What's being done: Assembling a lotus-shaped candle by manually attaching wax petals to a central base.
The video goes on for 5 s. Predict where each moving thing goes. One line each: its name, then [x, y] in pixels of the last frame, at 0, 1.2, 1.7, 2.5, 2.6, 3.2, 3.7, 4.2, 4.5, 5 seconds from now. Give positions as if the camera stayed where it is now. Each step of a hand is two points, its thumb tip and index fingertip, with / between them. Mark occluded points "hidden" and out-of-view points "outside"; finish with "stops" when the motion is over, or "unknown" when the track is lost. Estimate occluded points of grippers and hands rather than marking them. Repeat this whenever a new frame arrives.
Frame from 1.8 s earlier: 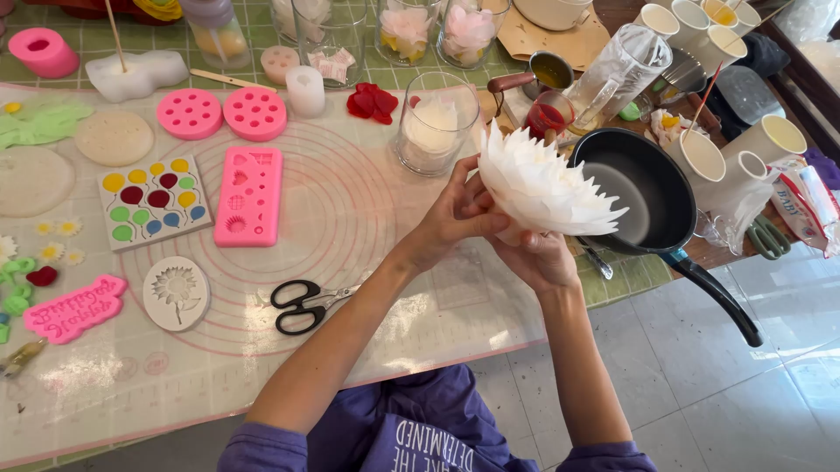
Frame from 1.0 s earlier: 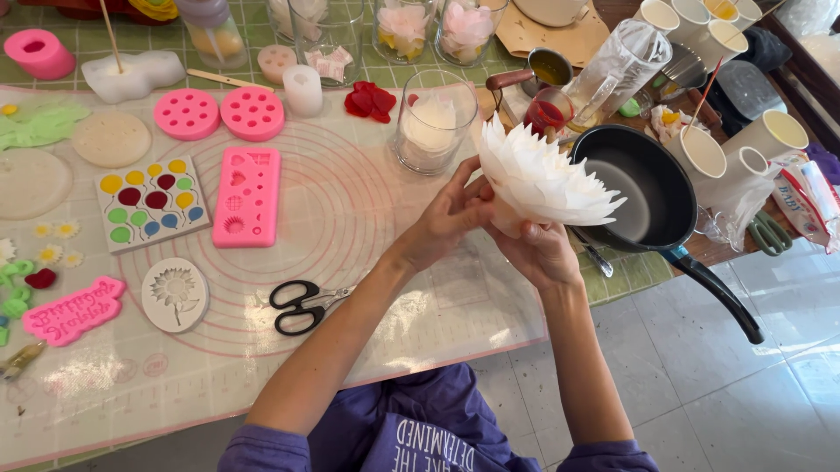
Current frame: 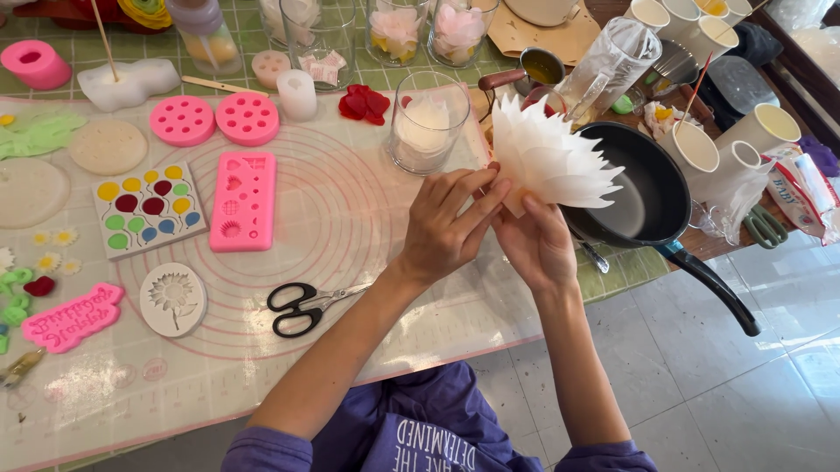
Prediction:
white lotus-shaped wax candle: [547, 160] [552, 161] [551, 163] [601, 176] [604, 181] [558, 152] [552, 149] [555, 154] [559, 153] [570, 151]
left hand: [495, 211]/[507, 179] [494, 226]/[510, 175] [487, 221]/[510, 177] [541, 270]/[550, 220] [542, 271]/[548, 216] [513, 232]/[510, 175] [513, 227]/[512, 170] [522, 228]/[523, 177] [517, 231]/[514, 171] [507, 217]/[516, 172]
right hand: [528, 198]/[520, 159] [522, 194]/[517, 157] [515, 199]/[515, 161] [593, 235]/[537, 157] [600, 234]/[552, 151] [532, 204]/[514, 144] [517, 193]/[512, 144] [527, 195]/[520, 148] [537, 193]/[524, 152] [549, 189]/[530, 150]

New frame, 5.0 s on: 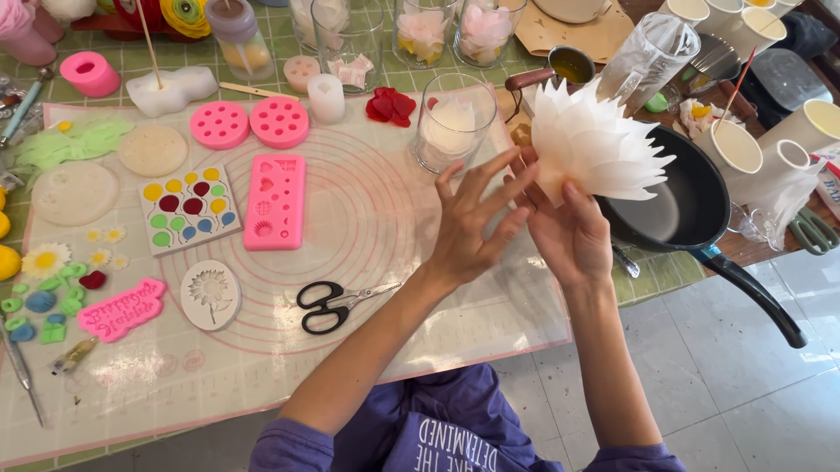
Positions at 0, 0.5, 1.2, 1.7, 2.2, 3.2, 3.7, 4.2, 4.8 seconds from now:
white lotus-shaped wax candle: [592, 147] [569, 154] [575, 131] [568, 133] [566, 137] [586, 135] [588, 140] [583, 145] [575, 151]
left hand: [526, 214]/[535, 169] [503, 194]/[517, 172] [506, 191]/[500, 155] [503, 188]/[502, 165] [504, 193]/[506, 167] [525, 199]/[513, 189] [524, 199]/[519, 190] [514, 192]/[518, 179] [501, 190]/[508, 162]
right hand: [570, 186]/[551, 147] [557, 197]/[533, 164] [558, 178]/[530, 144] [558, 177]/[529, 148] [565, 182]/[526, 152] [567, 182]/[527, 142] [563, 188]/[531, 144] [559, 195]/[525, 150] [546, 194]/[536, 155]

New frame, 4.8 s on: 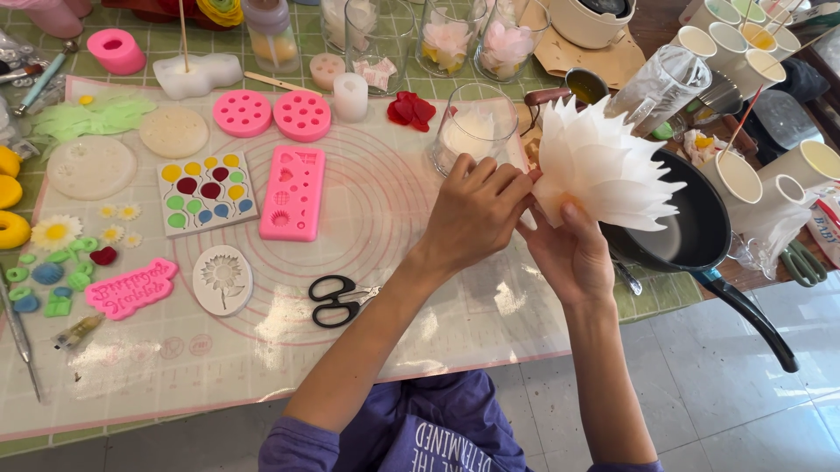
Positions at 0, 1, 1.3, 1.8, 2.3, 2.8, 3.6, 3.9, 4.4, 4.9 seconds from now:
white lotus-shaped wax candle: [600, 168] [612, 136] [596, 135] [602, 137] [588, 139] [590, 144] [607, 159] [613, 165] [595, 156] [605, 171]
left hand: [525, 199]/[535, 173] [544, 202]/[537, 187] [545, 203]/[516, 195] [541, 212]/[511, 201] [530, 214]/[546, 208] [529, 214]/[541, 207] [547, 219]/[536, 209] [525, 199]/[515, 168] [537, 207]/[529, 133] [488, 93]/[498, 83]
right hand: [568, 207]/[558, 169] [620, 178]/[560, 145] [617, 177]/[546, 145] [609, 174]/[553, 147] [601, 177]/[542, 150] [595, 177]/[544, 149] [569, 189]/[563, 139] [574, 207]/[575, 150] [561, 193]/[573, 150] [589, 210]/[573, 163]

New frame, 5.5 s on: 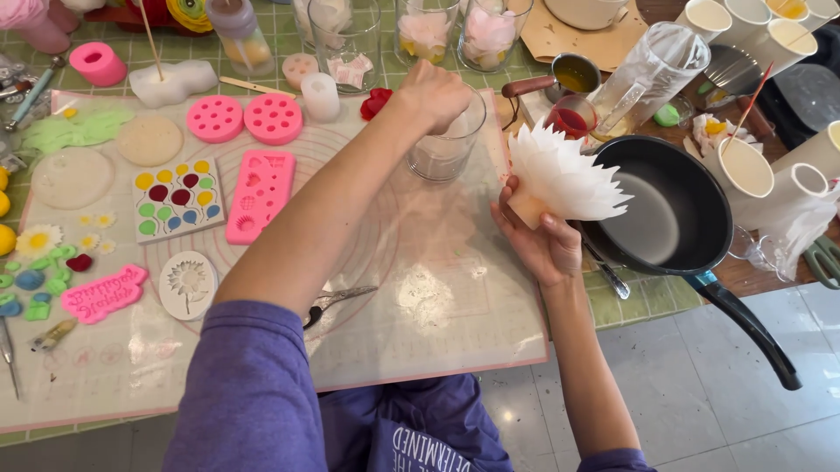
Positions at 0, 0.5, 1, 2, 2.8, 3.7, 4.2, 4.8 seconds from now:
left hand: [430, 110]/[437, 115] [433, 105]/[435, 113] [429, 103]/[433, 110] [446, 107]/[460, 106] [467, 103]/[453, 76] [464, 110]/[450, 118] [456, 113]/[453, 116] [439, 120]/[459, 113]

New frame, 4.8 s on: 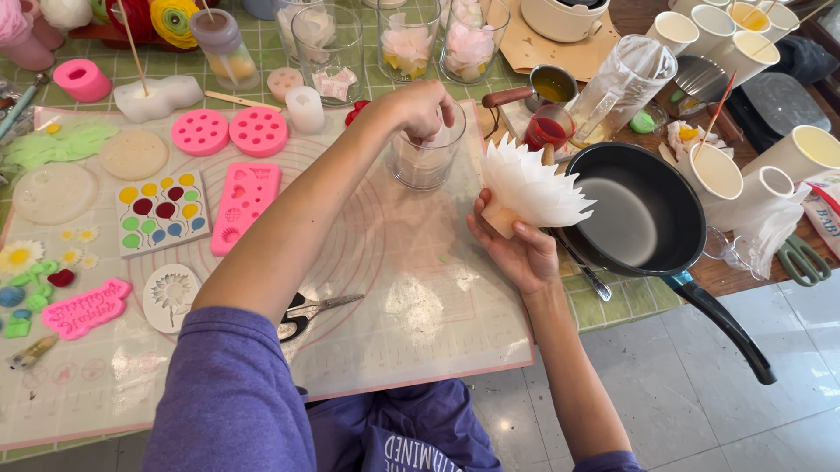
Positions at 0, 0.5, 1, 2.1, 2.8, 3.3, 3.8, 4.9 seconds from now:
white lotus-shaped wax candle: [532, 187] [531, 188] [531, 188] [532, 187] [533, 188] [460, 177] [487, 186] [528, 174]
thin white wax petal: hidden hidden hidden hidden [455, 108] [641, 198] hidden hidden
left hand: [426, 133]/[445, 126] [428, 135]/[444, 134] [436, 136]/[443, 125] [429, 135]/[435, 133] [445, 112]/[456, 86] [636, 189]/[659, 184] [634, 204]/[643, 204] [641, 210]/[656, 200]
right hand: [516, 228]/[494, 184] [517, 228]/[494, 185] [517, 229]/[493, 186] [517, 229]/[492, 185] [519, 229]/[498, 183] [472, 230]/[470, 199] [490, 220]/[480, 190] [520, 210]/[500, 172]

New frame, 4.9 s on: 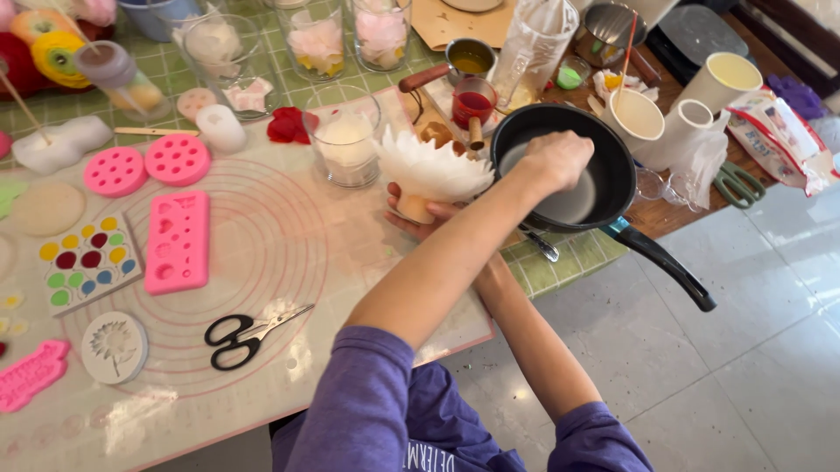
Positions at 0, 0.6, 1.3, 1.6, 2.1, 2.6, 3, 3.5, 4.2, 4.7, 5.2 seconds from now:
white lotus-shaped wax candle: [432, 170] [422, 150] [447, 128] [443, 129] [444, 129] [442, 132] [442, 132] [445, 135] [441, 142] [437, 142] [428, 143]
thin white wax petal: hidden [582, 148] [401, 158] [406, 160] [399, 164] [406, 166] [410, 166] [411, 173] [407, 182] hidden hidden
left hand: [561, 180]/[574, 166] [576, 144]/[609, 137] [394, 165]/[405, 144] [394, 166]/[410, 148] [389, 172]/[405, 151] [386, 164]/[409, 151] [389, 167]/[412, 152] [396, 171]/[412, 150] [398, 177]/[401, 158] [363, 169]/[360, 161] [409, 193]/[383, 163]
right hand: [428, 209]/[406, 173] [453, 188]/[408, 176] [447, 161]/[410, 138] [439, 169]/[401, 137] [439, 167]/[401, 141] [438, 171]/[398, 141] [438, 173]/[402, 140] [441, 173]/[408, 140] [441, 176]/[409, 144] [446, 182]/[409, 153] [432, 184]/[407, 158]

